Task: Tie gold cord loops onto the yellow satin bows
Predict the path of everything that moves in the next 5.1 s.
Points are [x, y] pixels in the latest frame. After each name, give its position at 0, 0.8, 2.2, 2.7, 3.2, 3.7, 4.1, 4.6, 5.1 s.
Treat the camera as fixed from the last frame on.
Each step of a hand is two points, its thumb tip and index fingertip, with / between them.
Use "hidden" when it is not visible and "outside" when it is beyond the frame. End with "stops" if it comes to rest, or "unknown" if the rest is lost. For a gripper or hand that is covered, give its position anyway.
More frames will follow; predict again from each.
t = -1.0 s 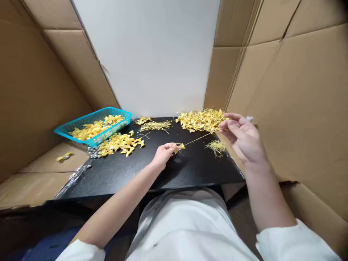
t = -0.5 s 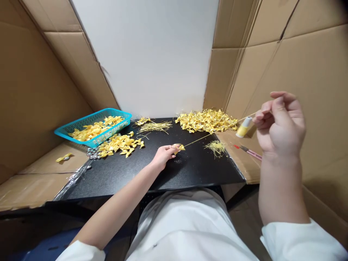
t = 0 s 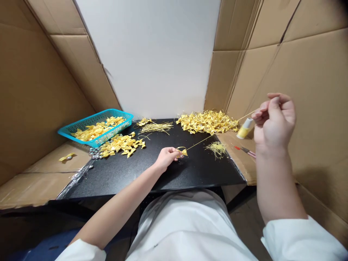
thin gold cord: [219, 132] [183, 154] [184, 152] [182, 146] [182, 147] [182, 145] stops
right hand: [272, 98]/[271, 99] [186, 148]/[182, 146] [192, 152]/[191, 156] [187, 157]/[185, 160] [192, 155]/[190, 159] [189, 157]/[189, 162] stops

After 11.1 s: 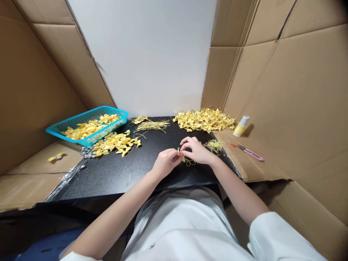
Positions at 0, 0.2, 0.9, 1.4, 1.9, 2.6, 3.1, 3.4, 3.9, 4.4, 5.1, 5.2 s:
yellow satin bow: [182, 155] [182, 155] [181, 152] [181, 152] [181, 152] [179, 149] [179, 148] [179, 148] [179, 149] [181, 152] stops
thin gold cord: [187, 161] [188, 160] [186, 157] [183, 143] [186, 137] [185, 144] [175, 144] [175, 144] [182, 142] [189, 129] [184, 128] [184, 128]
left hand: [181, 155]/[180, 160] [180, 155]/[180, 158] [178, 156]/[179, 157] [178, 155]/[179, 157] [180, 155]/[179, 158] [179, 151]/[177, 154] [179, 150]/[176, 153] [178, 150]/[176, 153] [179, 152]/[176, 154] [180, 154]/[177, 157] stops
right hand: [181, 153]/[182, 155] [181, 148]/[181, 151] [182, 144]/[181, 146] [188, 121]/[187, 122] [196, 105]/[196, 104] [189, 132]/[191, 132] [186, 138]/[185, 140] [187, 139]/[186, 140] [184, 131]/[184, 132] [198, 81]/[197, 84] [191, 85]/[189, 85] [189, 84]/[188, 85]

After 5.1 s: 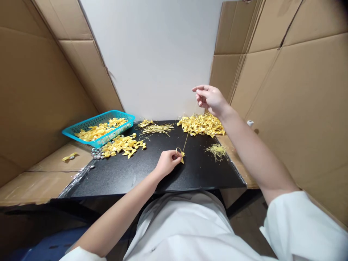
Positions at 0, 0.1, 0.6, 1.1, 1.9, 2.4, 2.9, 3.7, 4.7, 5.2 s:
yellow satin bow: [182, 157] [182, 157] [181, 154] [180, 148] [177, 149] [166, 147] [176, 145] [175, 150] [175, 148] [180, 144]
thin gold cord: [188, 132] [188, 132] [184, 132] [184, 133] [178, 134] [174, 133] [180, 145] [176, 153] [175, 145] [183, 136]
left hand: [181, 158]/[181, 159] [180, 158]/[181, 160] [181, 155]/[179, 156] [179, 149]/[176, 144] [179, 119]/[179, 129] [176, 128]/[177, 129] [177, 133]/[177, 136] [176, 136]/[178, 136] [177, 135]/[179, 136] [175, 141]/[179, 136]
right hand: [195, 91]/[193, 91] [193, 90]/[192, 91] [187, 87]/[187, 89] [182, 92]/[184, 94] [183, 95]/[181, 98] [178, 131]/[177, 132] [181, 134]/[179, 135] [176, 137]/[173, 134] [180, 135]/[180, 136] [185, 130]/[187, 130]

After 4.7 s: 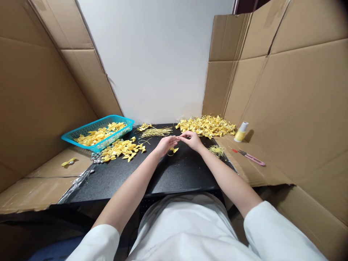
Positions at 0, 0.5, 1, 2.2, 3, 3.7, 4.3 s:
yellow satin bow: [175, 150] [179, 146] [176, 147] [179, 146] stops
thin gold cord: [174, 147] [181, 138] [181, 136] [183, 140] [185, 139] [185, 141] [187, 142]
left hand: [176, 137]/[178, 139] [175, 143]/[178, 139] [175, 142]/[174, 146] [175, 147]/[176, 147] [173, 146]/[178, 147] [175, 146]/[179, 146] [186, 142]/[186, 142]
right hand: [179, 138]/[179, 139] [184, 132]/[186, 132] [189, 130]/[191, 130] [189, 132]/[192, 133] [193, 132]/[195, 132] [189, 131]/[193, 131] [192, 129]/[194, 130]

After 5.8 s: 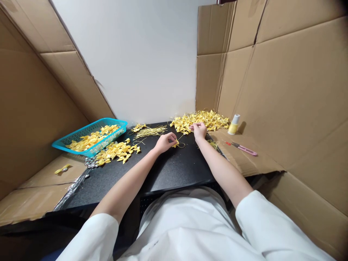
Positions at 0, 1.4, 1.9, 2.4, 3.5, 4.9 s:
yellow satin bow: [176, 144] [175, 144] [174, 144] [174, 144] [181, 143] [178, 150]
left hand: [177, 142]/[175, 140] [175, 142]/[173, 141] [174, 143]/[172, 141] [172, 143]/[173, 142] [176, 142]/[177, 139] [178, 148]/[176, 149]
right hand: [193, 124]/[195, 125] [178, 142]/[177, 143] [182, 133]/[182, 135] [184, 133]/[184, 135] [179, 129]/[180, 130] [175, 134]/[177, 135]

